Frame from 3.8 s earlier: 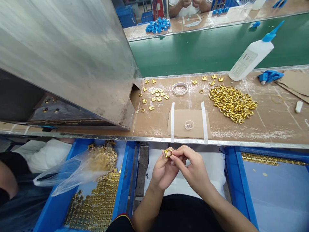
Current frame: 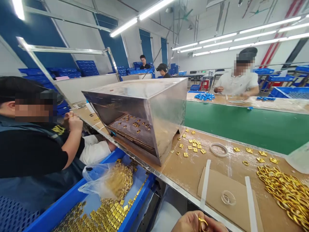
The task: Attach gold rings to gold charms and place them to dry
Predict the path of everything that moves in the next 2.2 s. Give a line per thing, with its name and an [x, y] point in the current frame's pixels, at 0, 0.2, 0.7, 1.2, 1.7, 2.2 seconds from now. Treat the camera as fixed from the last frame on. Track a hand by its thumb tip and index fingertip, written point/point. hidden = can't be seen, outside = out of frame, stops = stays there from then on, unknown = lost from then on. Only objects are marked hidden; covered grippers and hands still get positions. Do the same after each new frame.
gold charm with ring attached: hidden [203, 222] [200, 227] [204, 227] outside outside

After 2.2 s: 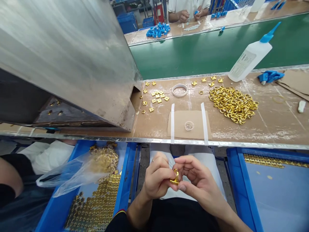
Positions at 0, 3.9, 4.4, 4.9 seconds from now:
left hand: [178, 190]/[176, 180] [122, 148]/[119, 147] unknown

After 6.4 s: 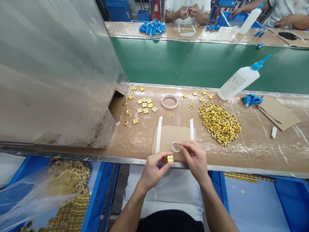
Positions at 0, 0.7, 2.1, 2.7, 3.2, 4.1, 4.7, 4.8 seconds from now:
thin glue applicator stick: [179, 146] [180, 145] [181, 155] stops
right hand: [181, 145]/[177, 146] [181, 144]/[177, 145] [189, 152]/[185, 153] [183, 154]/[180, 154] stops

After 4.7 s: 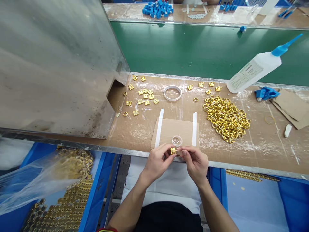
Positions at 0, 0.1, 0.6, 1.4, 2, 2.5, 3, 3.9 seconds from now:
thin glue applicator stick: [180, 151] [180, 151] [185, 140] [184, 142] [181, 151] stops
right hand: [183, 150]/[180, 150] [184, 150]/[180, 149] [189, 142]/[185, 143] [190, 141]/[186, 142] [186, 151]/[182, 150] [184, 151]/[180, 150] stops

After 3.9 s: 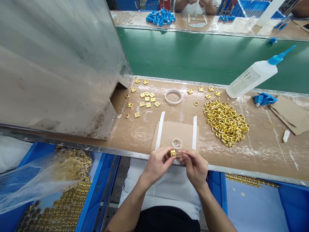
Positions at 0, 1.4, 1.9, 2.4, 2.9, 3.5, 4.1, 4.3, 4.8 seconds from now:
thin glue applicator stick: [181, 153] [181, 143] [184, 144] [182, 152] [181, 153] stops
right hand: [184, 155]/[180, 153] [183, 143]/[178, 145] [189, 142]/[185, 143] [191, 150]/[186, 151] [185, 153]/[180, 153] stops

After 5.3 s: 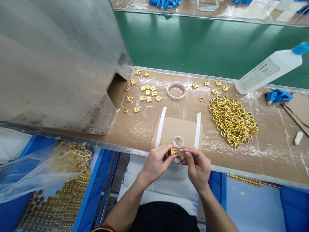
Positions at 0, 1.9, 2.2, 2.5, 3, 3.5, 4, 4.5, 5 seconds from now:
thin glue applicator stick: [182, 152] hidden hidden [181, 151] [181, 152] [181, 152] [183, 142] stops

